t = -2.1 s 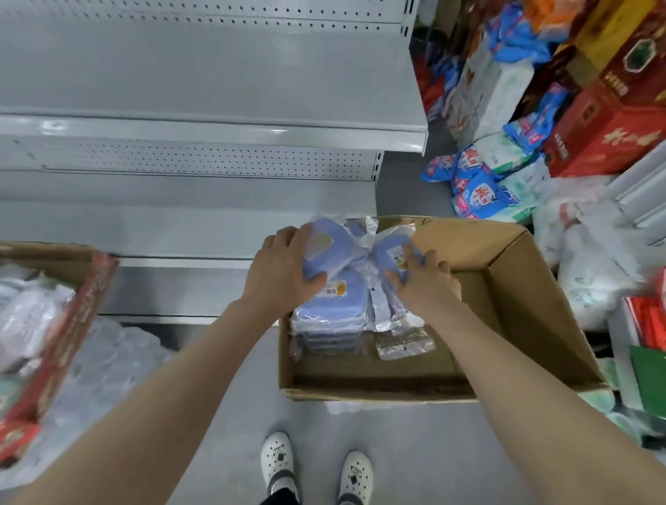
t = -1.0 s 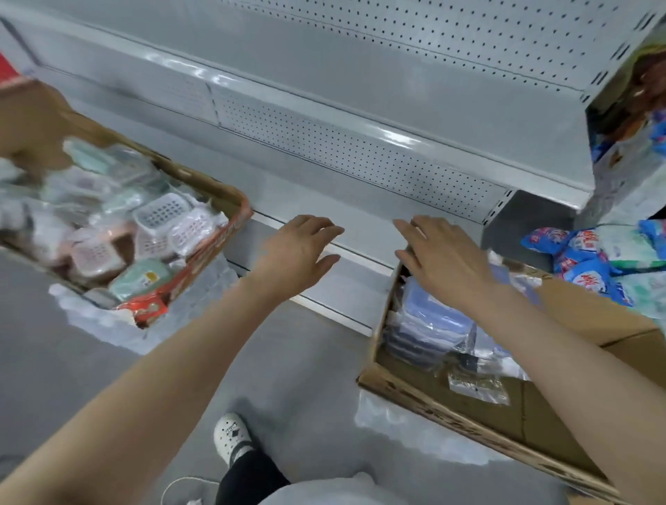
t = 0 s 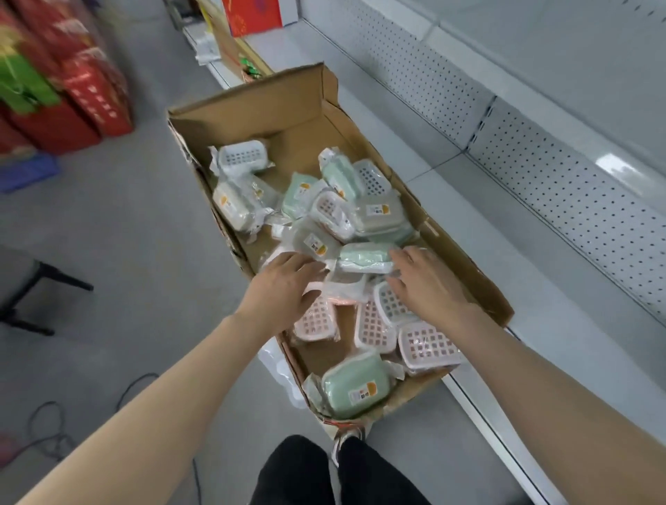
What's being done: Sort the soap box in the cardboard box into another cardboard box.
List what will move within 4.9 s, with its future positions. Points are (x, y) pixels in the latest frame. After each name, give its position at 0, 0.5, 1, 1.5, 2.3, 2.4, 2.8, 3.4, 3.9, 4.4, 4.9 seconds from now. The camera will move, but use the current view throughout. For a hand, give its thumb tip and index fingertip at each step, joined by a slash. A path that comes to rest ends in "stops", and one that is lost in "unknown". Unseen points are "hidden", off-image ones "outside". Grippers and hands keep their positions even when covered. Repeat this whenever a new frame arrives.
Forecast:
green soap box in plastic wrap: (302, 195) (302, 195) (298, 201) (292, 200) (296, 174) (307, 183) (475, 339) hidden hidden outside hidden
green soap box in plastic wrap: (366, 256) (354, 248) (352, 240) (349, 234) (369, 234) (385, 242) (622, 474) hidden hidden outside outside
left hand: (313, 295)/(320, 268) (296, 242)/(303, 222) (282, 192)/(316, 178) (281, 201)/(297, 176) (286, 197)/(296, 158) (295, 207)/(307, 164) (453, 363)/(476, 288) outside outside outside unknown
right hand: (391, 273)/(392, 248) (343, 256)/(371, 232) (341, 248)/(374, 227) (338, 243)/(374, 229) (354, 252)/(398, 237) (368, 260)/(416, 246) (571, 481)/outside unknown

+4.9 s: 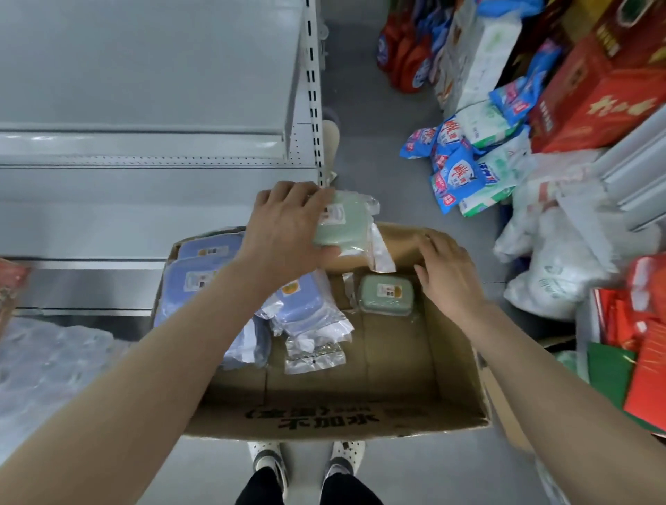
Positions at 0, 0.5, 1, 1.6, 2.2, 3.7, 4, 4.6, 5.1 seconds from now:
green soap box in plastic wrap: (340, 222) (396, 290) (401, 285) (387, 292) stops
left hand: (332, 250)/(326, 193) (397, 306)/(394, 264) (397, 300)/(398, 264) (173, 322)/(166, 284) outside outside outside outside outside
right hand: (422, 267)/(424, 241) (442, 262)/(444, 234) (437, 267)/(440, 234) (273, 290)/(256, 245) outside outside outside outside outside

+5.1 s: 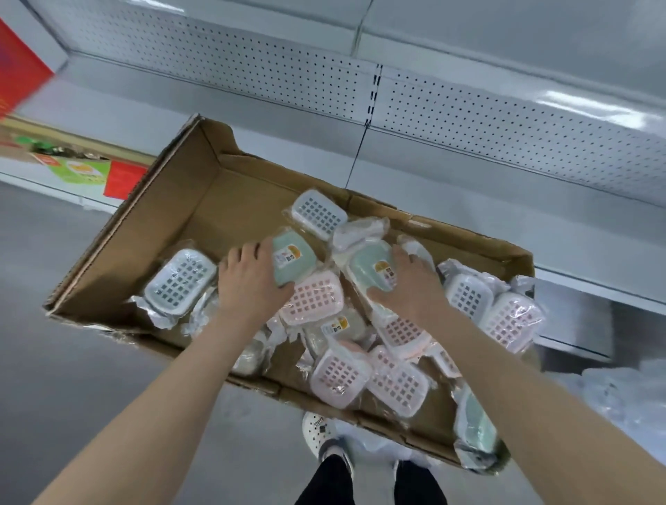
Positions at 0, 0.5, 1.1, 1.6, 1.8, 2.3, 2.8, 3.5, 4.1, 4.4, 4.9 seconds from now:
green soap box in plastic wrap: (288, 256) (430, 267) outside outside outside outside outside outside outside outside hidden
green soap box in plastic wrap: (374, 268) (541, 294) outside outside outside outside outside outside hidden hidden hidden
left hand: (291, 285)/(267, 241) (417, 289)/(380, 227) outside outside outside outside outside outside outside outside outside
right hand: (369, 285)/(395, 244) (521, 322)/(556, 277) outside outside outside outside outside outside outside outside outside

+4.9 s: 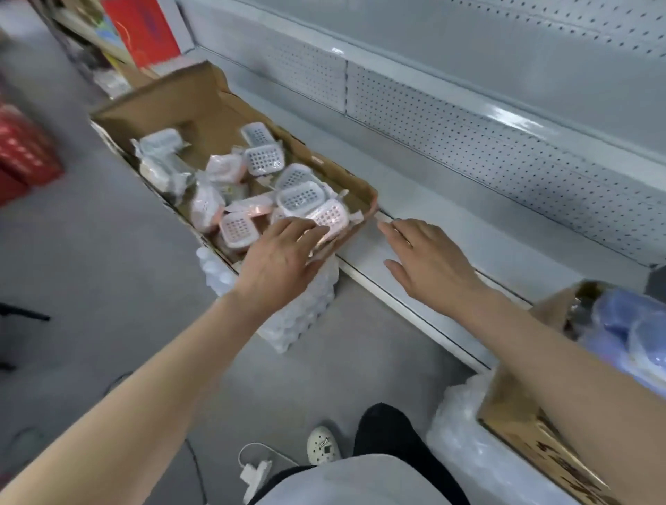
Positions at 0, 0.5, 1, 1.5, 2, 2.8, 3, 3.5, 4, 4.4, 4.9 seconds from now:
green soap box in plastic wrap: (257, 134) (257, 134) (257, 134) (254, 134) (253, 131) (234, 146) (220, 171) (219, 182) (213, 167) (240, 158) (420, 235)
green soap box in plastic wrap: (274, 263) (274, 263) (274, 263) (274, 263) (274, 263) (274, 263) (272, 264) (263, 259) (263, 211) (283, 212) (470, 351)
gray soap box in plastic wrap: (295, 177) (295, 177) (295, 177) (290, 175) (287, 171) (279, 171) stops
left hand: (320, 255)/(321, 230) (224, 216)/(223, 201) (229, 186)/(232, 167) (240, 144)/(255, 127) (242, 127)/(246, 125) (226, 144)/(237, 126) (221, 158)/(232, 147) (215, 194)/(223, 174) (202, 178)/(216, 157) (229, 176)/(252, 146) (397, 254)/(436, 216)
right hand: (391, 259)/(391, 222) (284, 220)/(280, 196) (283, 171)/(289, 156) (268, 184)/(295, 163) (286, 173)/(299, 160) (276, 215)/(285, 218) (263, 248)/(292, 242) (247, 247)/(282, 244) (240, 205)/(282, 204) (254, 202)/(300, 206) (422, 330)/(520, 367)

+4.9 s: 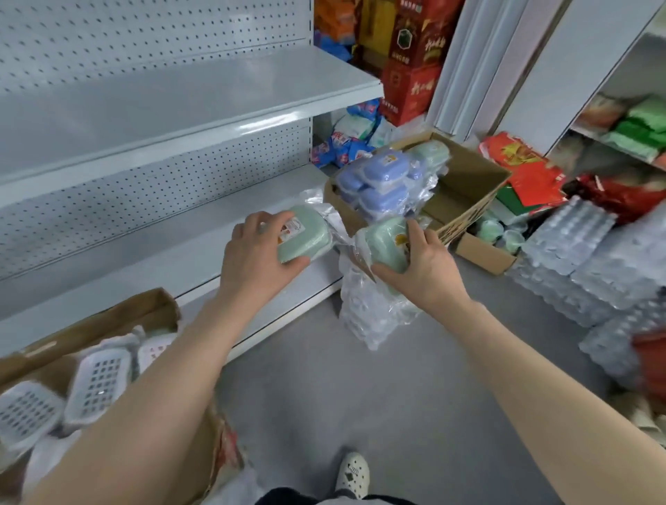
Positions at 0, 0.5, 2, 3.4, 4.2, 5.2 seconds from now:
green soap box in plastic wrap: (302, 233) (401, 139) (470, 116) (488, 156) hidden hidden
green soap box in plastic wrap: (388, 245) (452, 189) (447, 201) (447, 201) hidden hidden
left hand: (305, 260)/(289, 217) (398, 167)/(387, 132) (465, 139)/(452, 118) (469, 165)/(462, 150) (342, 340)/(319, 320) outside
right hand: (374, 264)/(410, 219) (443, 193)/(470, 166) (476, 150)/(465, 143) (477, 136)/(462, 125) (355, 277)/(320, 267) outside

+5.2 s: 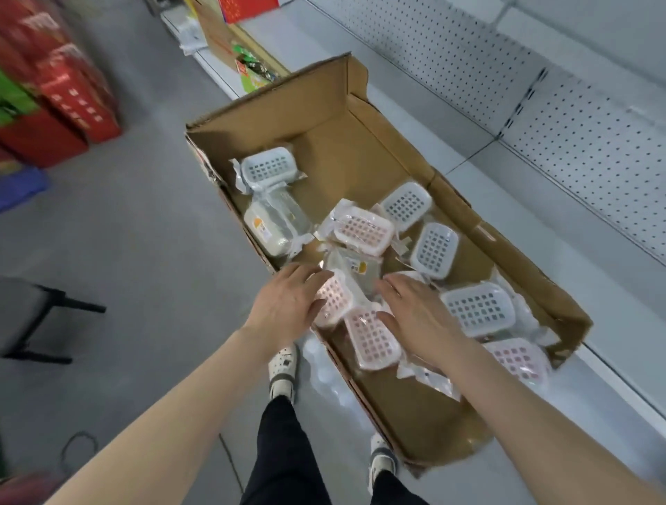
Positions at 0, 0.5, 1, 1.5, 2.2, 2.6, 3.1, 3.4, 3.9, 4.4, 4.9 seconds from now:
gray soap box in plastic wrap: (404, 205) (404, 205) (404, 205) (404, 205) (400, 198) (401, 207) (388, 193) (393, 199) (405, 192) stops
gray soap box in plastic wrap: (435, 250) (435, 250) (435, 250) (435, 250) (435, 250) (435, 250) (435, 250) (435, 250) (437, 235) (445, 240) (430, 246)
pink soap box in plastic wrap: (362, 230) (362, 230) (356, 216) (345, 197) (364, 178) (355, 159) (352, 155) (355, 153) (353, 142) stops
soap box with white perforated base: (268, 168) (264, 158) (289, 169) stops
gray soap box in plastic wrap: (354, 268) (354, 268) (354, 268) (354, 268) (354, 268) (354, 268) (354, 268) (354, 268) (354, 268) (361, 270) (365, 220)
left hand: (318, 306)/(326, 278) (269, 188)/(274, 170) (292, 189)/(307, 170) (332, 174)/(349, 150) (347, 164)/(354, 163) (356, 137)/(359, 135) (331, 161)/(359, 136) (334, 156)/(364, 138) (346, 161)/(368, 145) (346, 277)/(372, 254) (353, 221)/(374, 198)
right hand: (381, 314)/(379, 283) (341, 236)/(350, 209) (345, 226)/(363, 193) (372, 181)/(381, 165) (406, 205)/(413, 199) (368, 213)/(398, 200) (404, 205)/(428, 200) (371, 206)/(395, 183) (420, 219)/(443, 208) (424, 244)/(456, 236) (415, 242)/(448, 248)

